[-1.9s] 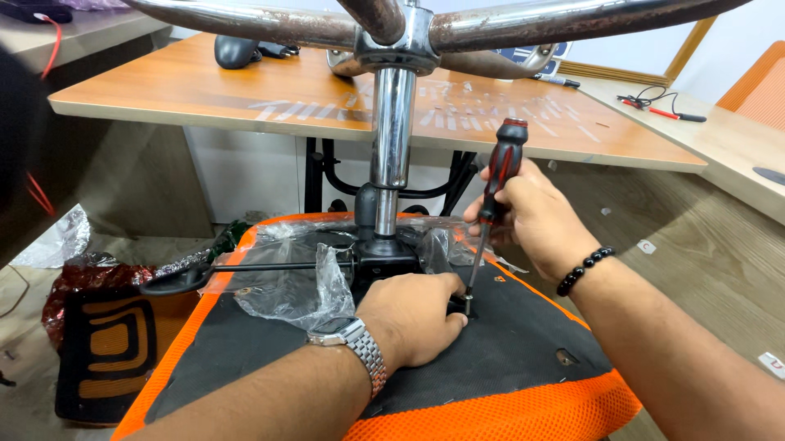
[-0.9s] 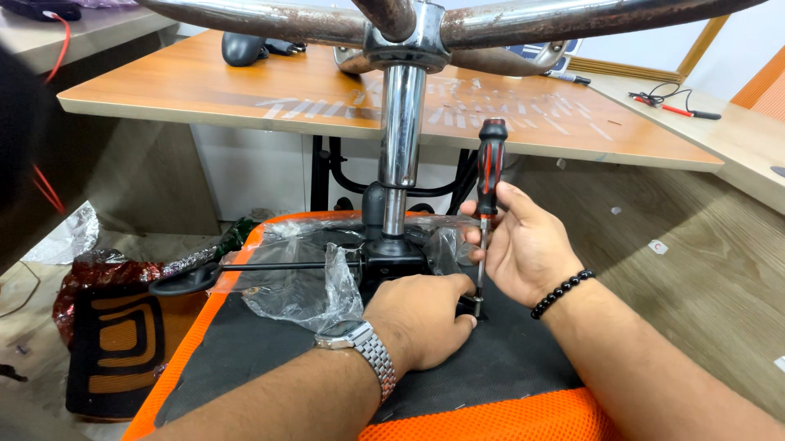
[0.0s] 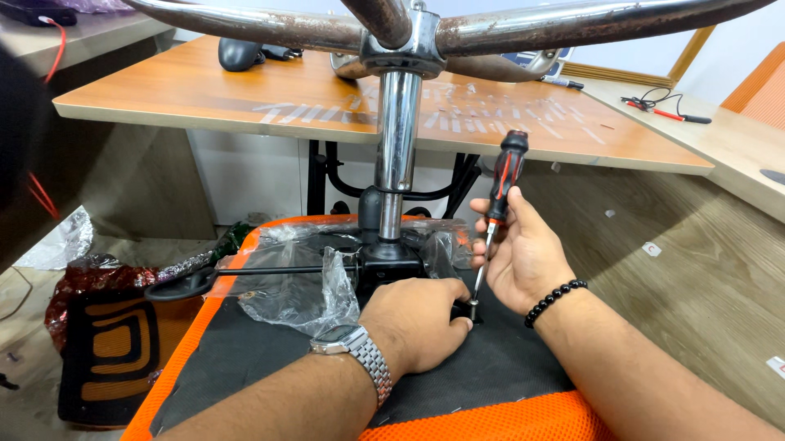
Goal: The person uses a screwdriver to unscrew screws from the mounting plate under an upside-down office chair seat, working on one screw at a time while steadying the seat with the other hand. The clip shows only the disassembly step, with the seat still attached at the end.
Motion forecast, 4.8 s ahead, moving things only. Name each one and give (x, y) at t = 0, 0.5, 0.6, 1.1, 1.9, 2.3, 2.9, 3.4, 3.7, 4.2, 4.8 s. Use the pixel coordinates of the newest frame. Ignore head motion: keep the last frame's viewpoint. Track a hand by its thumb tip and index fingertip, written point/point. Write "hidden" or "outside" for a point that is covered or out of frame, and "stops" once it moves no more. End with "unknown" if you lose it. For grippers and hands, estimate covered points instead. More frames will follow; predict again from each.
red and black screwdriver: (497, 211) (480, 210) (478, 210) (488, 210) (486, 210) (481, 209) (487, 212) (488, 211) (481, 210) (472, 210) (462, 210)
left hand: (467, 327)/(464, 305) (468, 328)/(463, 309) (468, 328)/(464, 308) (468, 327)/(466, 309) (467, 327)/(464, 309) (466, 324)/(452, 310) (462, 323)/(454, 325) (463, 327)/(458, 312) (446, 313)/(428, 308) (445, 315)/(427, 308) (445, 316)/(428, 314)
right hand: (518, 192)/(479, 208) (494, 201)/(483, 222) (495, 202)/(468, 217) (490, 199)/(483, 224) (488, 200)/(481, 222) (484, 196)/(485, 226) (498, 200)/(473, 217) (497, 195)/(485, 222) (482, 212)/(474, 253) (467, 227)/(456, 248) (460, 260)/(457, 248)

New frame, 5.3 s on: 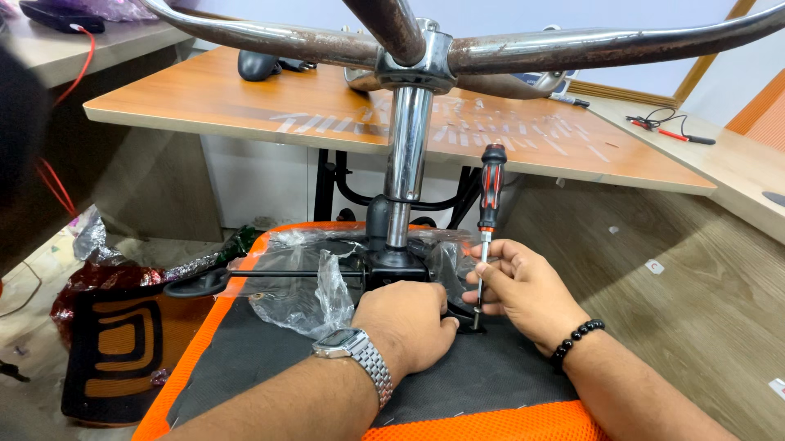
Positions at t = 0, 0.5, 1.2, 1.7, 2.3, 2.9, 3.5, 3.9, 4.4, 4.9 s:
red and black screwdriver: (487, 223) (501, 223) (502, 225) (500, 223) (510, 227) (487, 222) (482, 220) (498, 205) (489, 217) (489, 224)
right hand: (480, 266)/(471, 258) (474, 265)/(485, 267) (475, 266)/(483, 267) (481, 280)/(478, 265) (472, 277)/(484, 273) (466, 279)/(483, 271) (491, 254)/(487, 255) (505, 223)/(492, 228) (500, 236)/(486, 239) (480, 255)/(471, 244)

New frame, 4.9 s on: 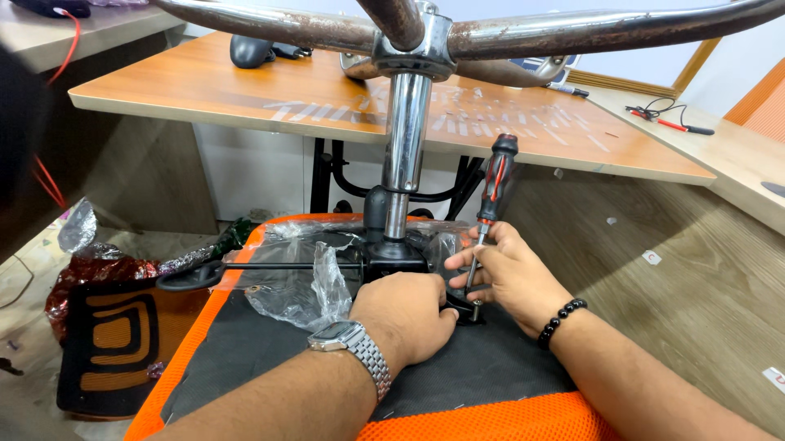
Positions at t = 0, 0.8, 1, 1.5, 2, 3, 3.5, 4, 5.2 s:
red and black screwdriver: (487, 216) (483, 214) (480, 214) (493, 215) (501, 215) (504, 215) (503, 216) (505, 217) (495, 214)
right hand: (478, 246)/(469, 236) (469, 257)/(465, 242) (471, 258)/(467, 241) (478, 254)/(477, 232) (485, 246)/(485, 235) (488, 246)/(491, 225) (479, 243)/(488, 221) (494, 238)/(487, 243) (478, 259)/(473, 249)

